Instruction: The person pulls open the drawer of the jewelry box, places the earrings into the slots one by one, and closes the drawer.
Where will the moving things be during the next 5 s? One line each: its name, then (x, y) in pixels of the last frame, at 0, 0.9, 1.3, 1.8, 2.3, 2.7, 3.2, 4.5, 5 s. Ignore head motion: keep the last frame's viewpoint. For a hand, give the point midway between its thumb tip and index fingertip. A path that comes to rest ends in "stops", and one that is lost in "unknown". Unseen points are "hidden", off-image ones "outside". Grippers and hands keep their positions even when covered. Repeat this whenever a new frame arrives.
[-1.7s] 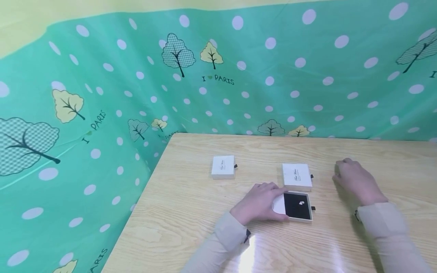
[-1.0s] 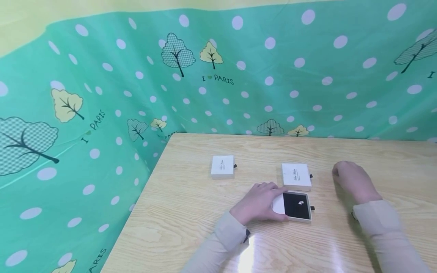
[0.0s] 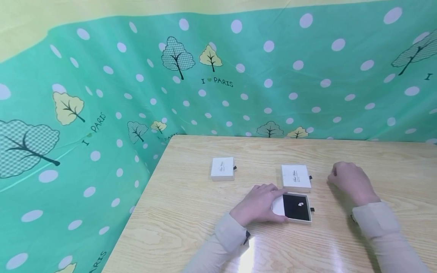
small pearl earring: hidden (317, 177) (309, 186) (296, 195) (289, 201) stops
right hand: (334, 179) (317, 178) (308, 189) (297, 197) (289, 204) (286, 206) (286, 206) (290, 202) (305, 200)

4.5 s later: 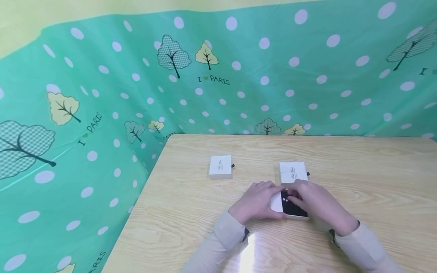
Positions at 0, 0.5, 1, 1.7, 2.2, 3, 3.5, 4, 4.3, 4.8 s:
white drawer jewelry box: (287, 205) (289, 205) (289, 205) (282, 203) (278, 202) (276, 201) (273, 203) (270, 198) (265, 192) (260, 180)
left hand: (286, 203) (286, 204) (286, 203) (283, 205) (283, 206) (283, 206) (273, 205) (268, 201) (263, 196) (260, 184)
right hand: (287, 199) (303, 196) (302, 198) (289, 196) (279, 197) (277, 197) (277, 195) (273, 189) (269, 183) (264, 176)

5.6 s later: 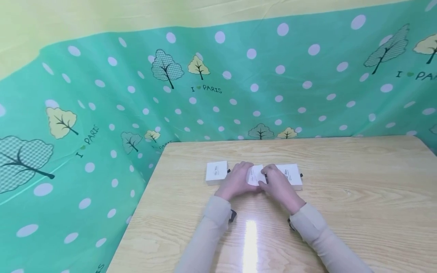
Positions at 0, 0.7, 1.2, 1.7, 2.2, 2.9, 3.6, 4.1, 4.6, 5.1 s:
white drawer jewelry box: (216, 172) (216, 172) (216, 172) (222, 171) (220, 171) (220, 171) (219, 172) (223, 173) (231, 173) (243, 177)
left hand: (256, 177) (250, 174) (239, 171) (225, 172) (219, 171) (216, 173) (216, 174) (219, 174) (227, 174) (239, 180)
right hand: (260, 178) (253, 176) (244, 175) (232, 177) (225, 177) (221, 177) (220, 177) (224, 177) (234, 178) (248, 186)

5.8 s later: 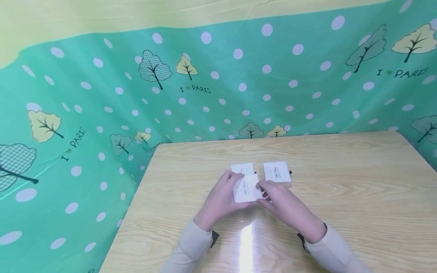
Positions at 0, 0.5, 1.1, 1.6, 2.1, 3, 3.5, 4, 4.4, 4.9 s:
white drawer jewelry box: (247, 189) (254, 198) (258, 205) (259, 205) (261, 205) (261, 204) (265, 204) (268, 204) (271, 203) (271, 203)
left hand: (246, 192) (253, 201) (256, 208) (257, 208) (263, 206) stops
right hand: (255, 197) (264, 207) (267, 214) (268, 206) (272, 207) (274, 205) (279, 206) (285, 204) (291, 204) (291, 204)

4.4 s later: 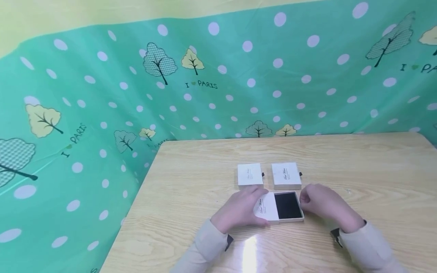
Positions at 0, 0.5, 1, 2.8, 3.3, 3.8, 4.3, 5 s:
left hand: (267, 209) (270, 210) (278, 210) unknown
right hand: (301, 208) (302, 208) (312, 197) unknown

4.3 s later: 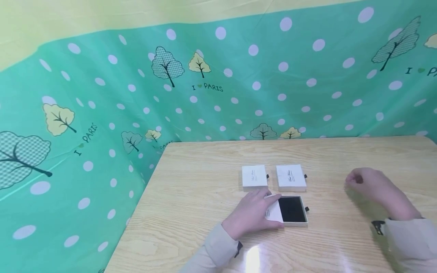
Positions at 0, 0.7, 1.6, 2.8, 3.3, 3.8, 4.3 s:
small silver earring: hidden hidden (297, 196) (285, 204) stops
right hand: (348, 183) (327, 187) (296, 199) (285, 208) (285, 207) (286, 208) (289, 207)

